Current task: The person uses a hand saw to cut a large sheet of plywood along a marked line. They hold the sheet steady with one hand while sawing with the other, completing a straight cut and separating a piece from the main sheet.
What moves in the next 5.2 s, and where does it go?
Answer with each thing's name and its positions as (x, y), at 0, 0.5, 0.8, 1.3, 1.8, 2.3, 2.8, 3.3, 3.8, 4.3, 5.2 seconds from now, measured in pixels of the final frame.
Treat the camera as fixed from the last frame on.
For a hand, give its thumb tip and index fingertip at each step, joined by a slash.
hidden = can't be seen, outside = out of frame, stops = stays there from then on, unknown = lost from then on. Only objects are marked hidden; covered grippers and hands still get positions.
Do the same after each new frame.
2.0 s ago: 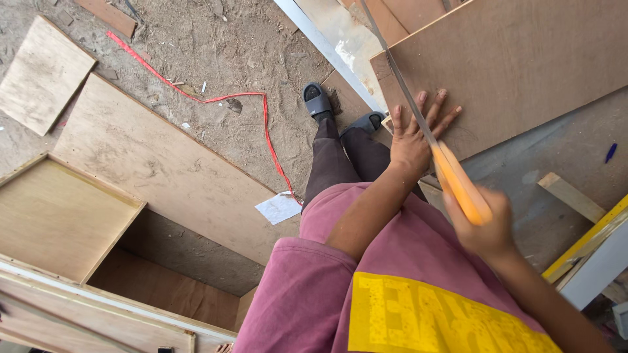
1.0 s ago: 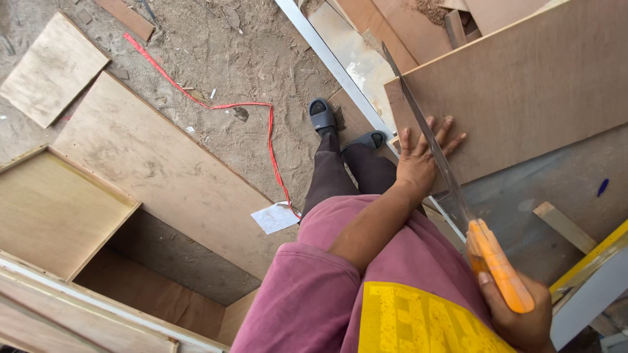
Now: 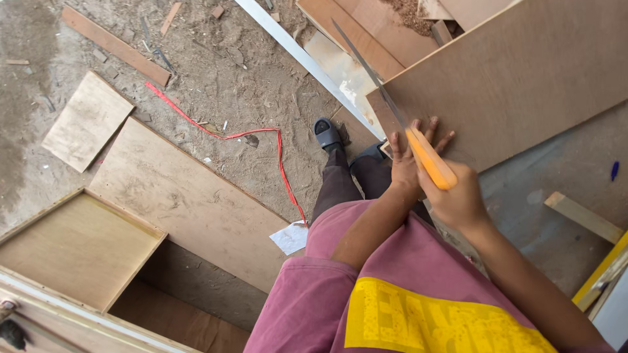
hand saw with orange handle: (410, 132) (396, 113) (451, 195) (451, 192) (444, 193) (435, 158) (444, 149) (423, 119) (416, 109) (406, 103) (402, 97)
large brown plywood sheet: (510, 86) (506, 87) (493, 99) (500, 91) (499, 97) (500, 91) (519, 76) (524, 68) (526, 65) (522, 72) (516, 73)
left hand: (441, 169)/(454, 129) (440, 164)/(454, 131) (429, 171)/(449, 137) (430, 180)/(447, 138) (428, 175)/(445, 133) (434, 173)/(451, 129) (437, 154)/(460, 121) (440, 153)/(455, 125) (442, 155)/(454, 129) (442, 160)/(454, 130) (437, 164)/(451, 129)
right hand: (426, 182)/(429, 183) (413, 158)/(417, 162) (454, 225)/(455, 220) (451, 221)/(451, 209) (452, 230)/(455, 223) (448, 193)/(450, 192) (464, 196)/(468, 199) (437, 159)/(438, 156) (434, 150)/(437, 155) (423, 142)/(429, 145) (417, 129)/(424, 133)

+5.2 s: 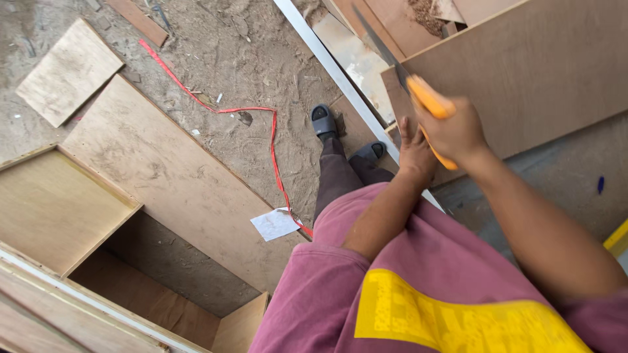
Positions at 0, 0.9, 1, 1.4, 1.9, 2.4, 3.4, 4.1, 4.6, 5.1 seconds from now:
hand saw with orange handle: (413, 82) (447, 133) (437, 131) (460, 154) (441, 123) (582, 175) (555, 178) (525, 183) (487, 160) (475, 145)
large brown plywood sheet: (522, 78) (521, 75) (518, 76) (521, 78) (512, 79) (531, 75) (507, 70) (454, 166) (434, 178) (441, 192)
left hand: (432, 162)/(451, 128) (449, 152)/(464, 120) (449, 153)/(462, 121) (432, 159)/(463, 121) (436, 150)/(461, 120) (434, 173)/(457, 115) (349, 64)/(350, 71) (395, 39)/(383, 52) (400, 86)/(371, 98) (423, 112)/(394, 90)
right hand: (424, 116)/(430, 122) (446, 166)/(443, 155) (438, 159)/(439, 150) (465, 186)/(465, 183) (445, 157)/(445, 161) (590, 259)/(589, 262) (533, 232)/(537, 226) (521, 243)/(521, 228) (493, 216)/(500, 203) (494, 196)/(502, 190)

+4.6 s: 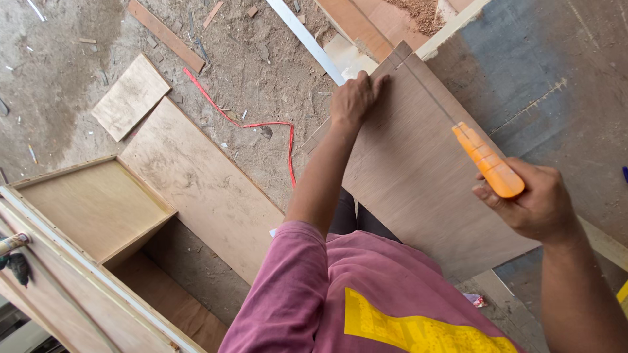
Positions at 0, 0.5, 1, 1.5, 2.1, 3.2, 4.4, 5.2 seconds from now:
hand saw with orange handle: (459, 128) (449, 117) (446, 136) (453, 136) (466, 143) (421, 95) (474, 129) (455, 100)
large brown plywood sheet: (432, 172) (433, 182) (434, 180) (442, 176) (437, 175) (440, 175) (440, 174) (449, 168)
left hand: (386, 76)/(363, 93) (408, 99)/(380, 80) (396, 89)/(388, 91) (398, 84)/(388, 91) (396, 85)/(386, 97) (399, 90)/(390, 94) (397, 88)/(390, 97) (403, 84)/(396, 91)
right hand: (470, 189)/(481, 177) (474, 170)/(483, 163) (475, 198)/(490, 184) (481, 199)/(494, 183) (498, 206)/(508, 194) (442, 143)/(455, 129) (483, 172)/(489, 153) (465, 144)/(474, 139)

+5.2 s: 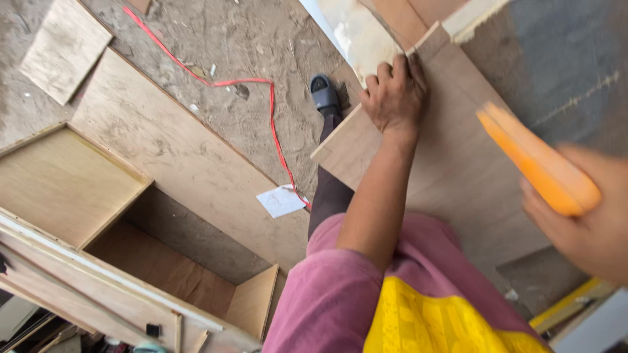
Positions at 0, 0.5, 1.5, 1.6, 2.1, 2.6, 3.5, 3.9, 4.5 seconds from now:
hand saw with orange handle: (486, 113) (469, 131) (428, 86) (413, 74) (429, 96) (462, 124) (482, 137) (484, 153) (467, 113)
large brown plywood sheet: (456, 167) (446, 174) (444, 176) (443, 177) (442, 178) (446, 174) (446, 171) (443, 175) (449, 172)
left hand: (411, 61)/(402, 67) (410, 68)/(400, 68) (405, 71)/(394, 66) (404, 74)/(393, 62) (403, 69)/(392, 62) (403, 62)/(394, 65) stops
right hand: (493, 173)/(503, 165) (484, 197)/(496, 170) (443, 151)/(455, 140) (429, 140)/(443, 135) (449, 166)/(465, 155) (476, 186)/(487, 175) (488, 200)/(498, 186) (484, 211)/(492, 186) (466, 159)/(498, 137)

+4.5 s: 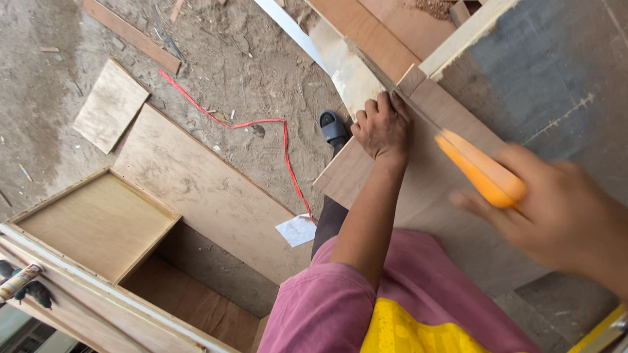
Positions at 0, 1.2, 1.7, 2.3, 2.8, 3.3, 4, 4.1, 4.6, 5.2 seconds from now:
hand saw with orange handle: (442, 137) (447, 142) (462, 147) (403, 93) (411, 121) (474, 148) (397, 97) (391, 90) (398, 92) (510, 209)
right hand: (445, 178)/(474, 157) (447, 200)/(473, 172) (464, 191)/(488, 172) (408, 138)/(440, 134) (432, 188)/(453, 169) (476, 200)/(487, 186) (427, 151)/(438, 143) (415, 140)/(427, 136) (423, 146)/(440, 147) (522, 282)/(530, 260)

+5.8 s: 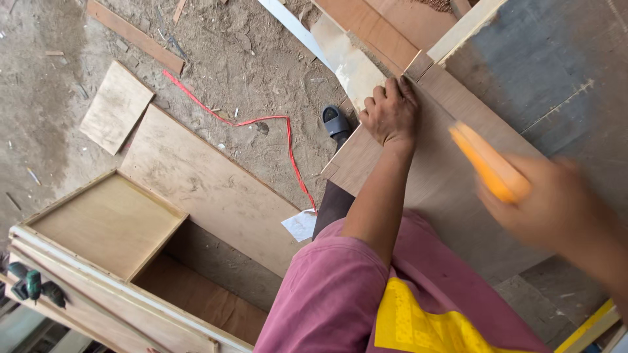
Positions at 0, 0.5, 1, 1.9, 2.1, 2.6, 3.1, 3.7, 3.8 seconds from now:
hand saw with orange handle: (456, 128) (422, 94) (404, 80) (412, 94) (460, 137) (466, 145) (451, 131) (406, 87) (417, 105)
left hand: (402, 80)/(395, 88) (407, 84)/(400, 91) (406, 92)/(396, 93) (399, 91)/(391, 93) (400, 87)/(392, 95) (405, 87)/(397, 97) (404, 89)/(396, 98) (402, 94)/(394, 93) (401, 94)/(392, 96)
right hand: (468, 173)/(480, 164) (445, 139)/(454, 132) (430, 131)/(445, 129) (441, 156)/(454, 152) (469, 186)/(476, 176) (477, 195)/(478, 185) (458, 175)/(468, 170) (417, 135)/(429, 129) (427, 155)/(438, 146)

